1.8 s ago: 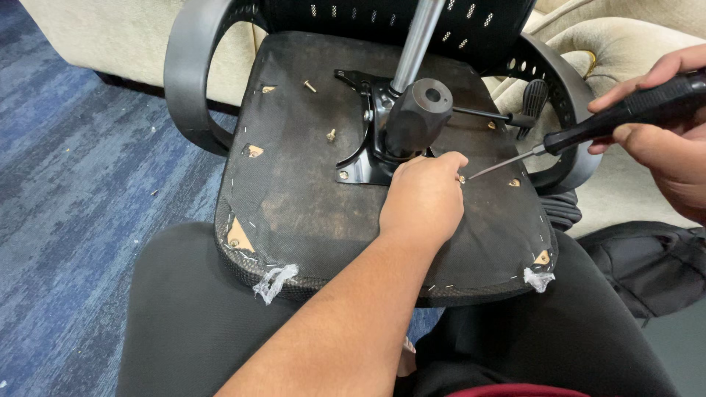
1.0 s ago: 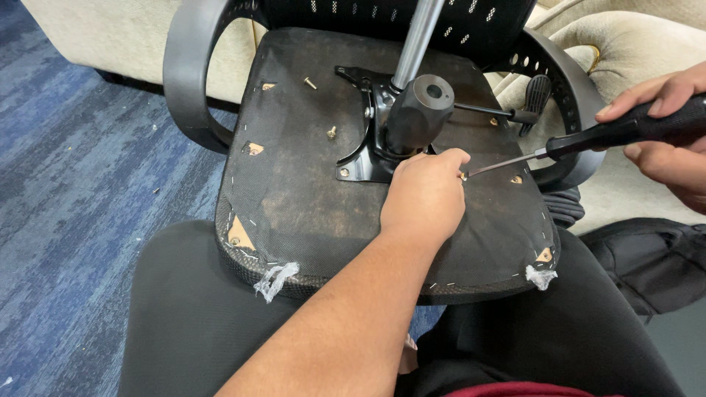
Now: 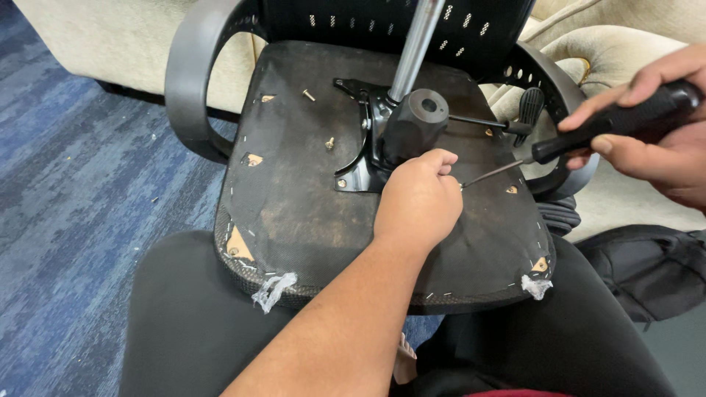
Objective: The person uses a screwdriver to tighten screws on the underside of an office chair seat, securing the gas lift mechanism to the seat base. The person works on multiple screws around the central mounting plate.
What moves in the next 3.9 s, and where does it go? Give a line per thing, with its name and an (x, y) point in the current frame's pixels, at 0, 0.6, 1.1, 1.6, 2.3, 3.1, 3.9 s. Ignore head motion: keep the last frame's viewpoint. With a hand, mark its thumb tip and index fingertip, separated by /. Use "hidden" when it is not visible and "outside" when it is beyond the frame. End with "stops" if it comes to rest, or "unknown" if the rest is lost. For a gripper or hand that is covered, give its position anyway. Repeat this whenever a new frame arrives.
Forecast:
black-handled screwdriver: (581, 137) (575, 131) (594, 62) (583, 45) (564, 40) stops
left hand: (445, 178)/(452, 160) (448, 193)/(455, 164) (459, 124)/(424, 69) (456, 99)/(459, 72) (449, 98)/(449, 98) stops
right hand: (609, 137)/(633, 90) (598, 112)/(634, 87) (680, 54)/(637, 72) (638, 34)/outside (623, 0)/outside outside outside

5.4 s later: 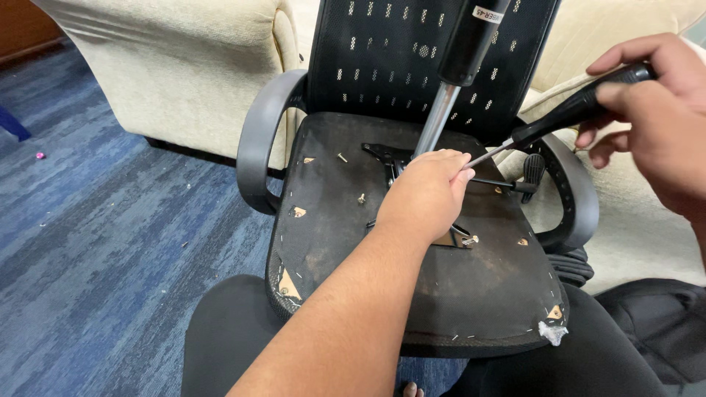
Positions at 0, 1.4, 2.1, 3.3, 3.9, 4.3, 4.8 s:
black-handled screwdriver: (555, 120) (545, 104) (541, 100) stops
right hand: (616, 96)/(606, 70) (575, 59)/(589, 48) (580, 64)/(577, 41) (571, 58)/(585, 49) (576, 63)/(577, 37) (575, 46)/(573, 50) (578, 58)/(575, 38)

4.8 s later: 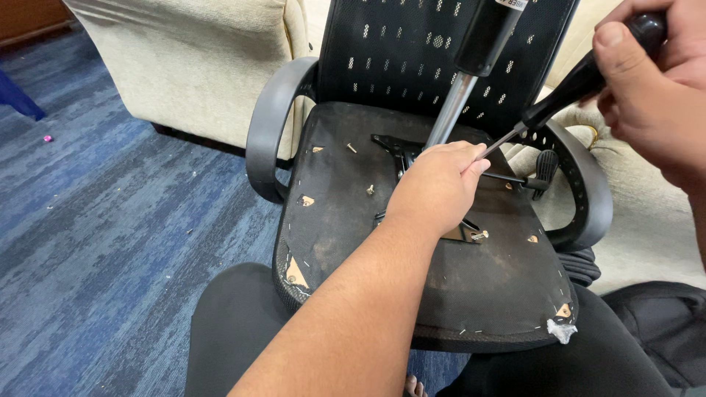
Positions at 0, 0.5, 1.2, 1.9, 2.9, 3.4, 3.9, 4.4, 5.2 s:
black-handled screwdriver: (565, 94) (565, 95) (566, 103) (538, 174) (530, 213) (526, 212) stops
left hand: (481, 162)/(479, 152) (482, 159)/(483, 150) (482, 167)/(480, 154) (441, 225)/(418, 173) unknown
right hand: (609, 50)/(607, 30) (621, 44)/(612, 47) (608, 54)/(620, 48) (610, 172)/(601, 174) (583, 217)/(570, 225) (579, 215)/(568, 223) (576, 214)/(565, 222) (580, 215)/(571, 222) (582, 217)/(575, 218)

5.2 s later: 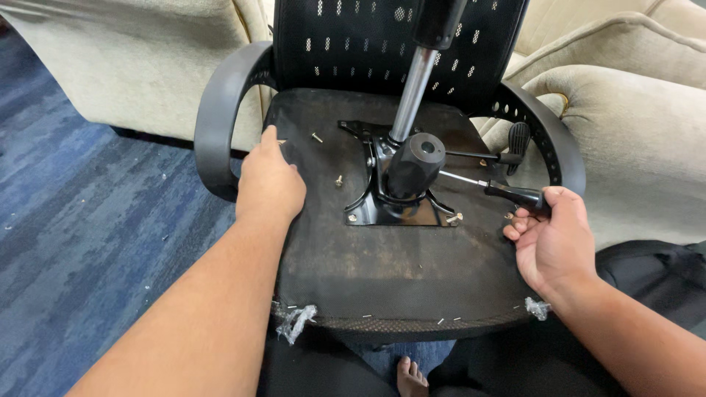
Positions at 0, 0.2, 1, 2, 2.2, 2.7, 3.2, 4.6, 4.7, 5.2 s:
brass screw: (339, 181) (339, 181) (339, 181) (349, 183) (351, 183) hidden hidden (343, 116) stops
left hand: (294, 168)/(268, 127) (315, 161)/(290, 124) (327, 143)/(322, 141) (352, 186)/(345, 167) (346, 185)/(352, 177) (352, 183)/(352, 181) (348, 175)/(353, 177) (341, 113)/(339, 119) (344, 116)/(341, 121) (339, 113)/(341, 116)
right hand: (551, 189)/(545, 191) (549, 189)/(542, 191) (542, 187)/(536, 188) (560, 192)/(562, 190) (558, 192)/(561, 189) (554, 192)/(560, 189) (558, 193)/(562, 189) (558, 189)/(558, 185) stops

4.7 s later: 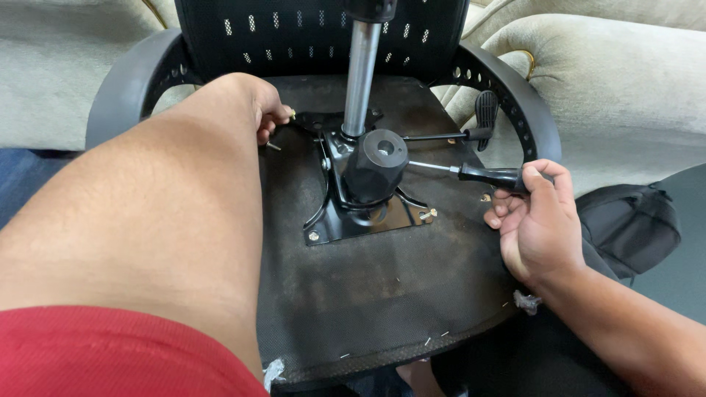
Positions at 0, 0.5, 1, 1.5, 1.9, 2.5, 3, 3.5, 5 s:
black-handled screwdriver: (468, 172) (469, 172) (468, 170) (469, 172) (470, 172) (470, 172) (472, 172) (473, 174) (481, 178)
brass screw: (274, 146) (274, 146) (274, 146) (274, 146) (274, 146) (274, 146) hidden hidden (207, 241)
left hand: (289, 112)/(287, 119) (282, 111)/(285, 115) (286, 103)/(288, 106) (290, 104)/(288, 113) (291, 110)/(285, 123) (274, 119)/(270, 128) (291, 114)/(295, 113) (309, 128)/(270, 90) (221, 241)/(201, 214)
right hand: (532, 170)/(531, 165) (533, 170)/(533, 165) (532, 169)/(531, 164) (532, 168)/(530, 164) (534, 169)/(530, 165) (535, 166)/(530, 163) (536, 168)/(534, 164) (536, 170)/(533, 167) (547, 178)/(549, 174)

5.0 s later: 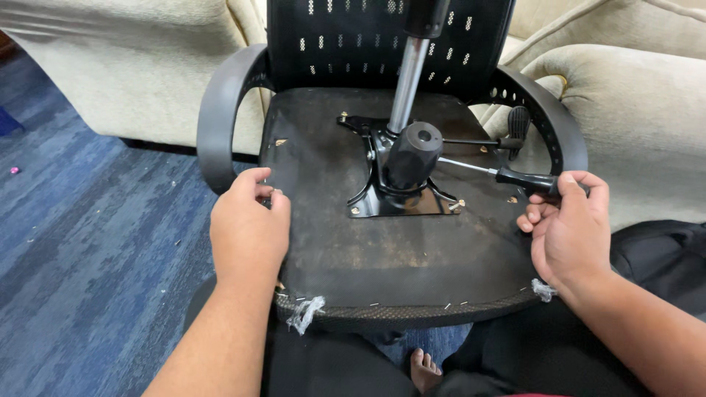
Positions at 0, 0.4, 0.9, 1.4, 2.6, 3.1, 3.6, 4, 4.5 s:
black-handled screwdriver: (504, 175) (502, 174) (511, 165) (442, 122) (334, 141) (343, 133) (339, 142) (327, 141) (275, 122)
brass screw: (268, 192) (272, 197) (272, 198) (273, 199) (275, 192) (279, 193) stops
left hand: (278, 194)/(266, 172) (271, 199)/(269, 193) (272, 200)/(274, 192) (276, 206)/(259, 178) (273, 200)/(270, 195) (279, 200)/(275, 198) (281, 203)/(279, 204) (281, 201)/(277, 202) (283, 203)/(274, 200)
right hand: (566, 177)/(568, 175) (564, 176)/(566, 173) (581, 170)/(581, 165) (516, 106)/(524, 103) (358, 126)/(375, 89) (363, 107)/(383, 78) (355, 116)/(375, 85) (340, 118)/(349, 85) (280, 75)/(262, 36)

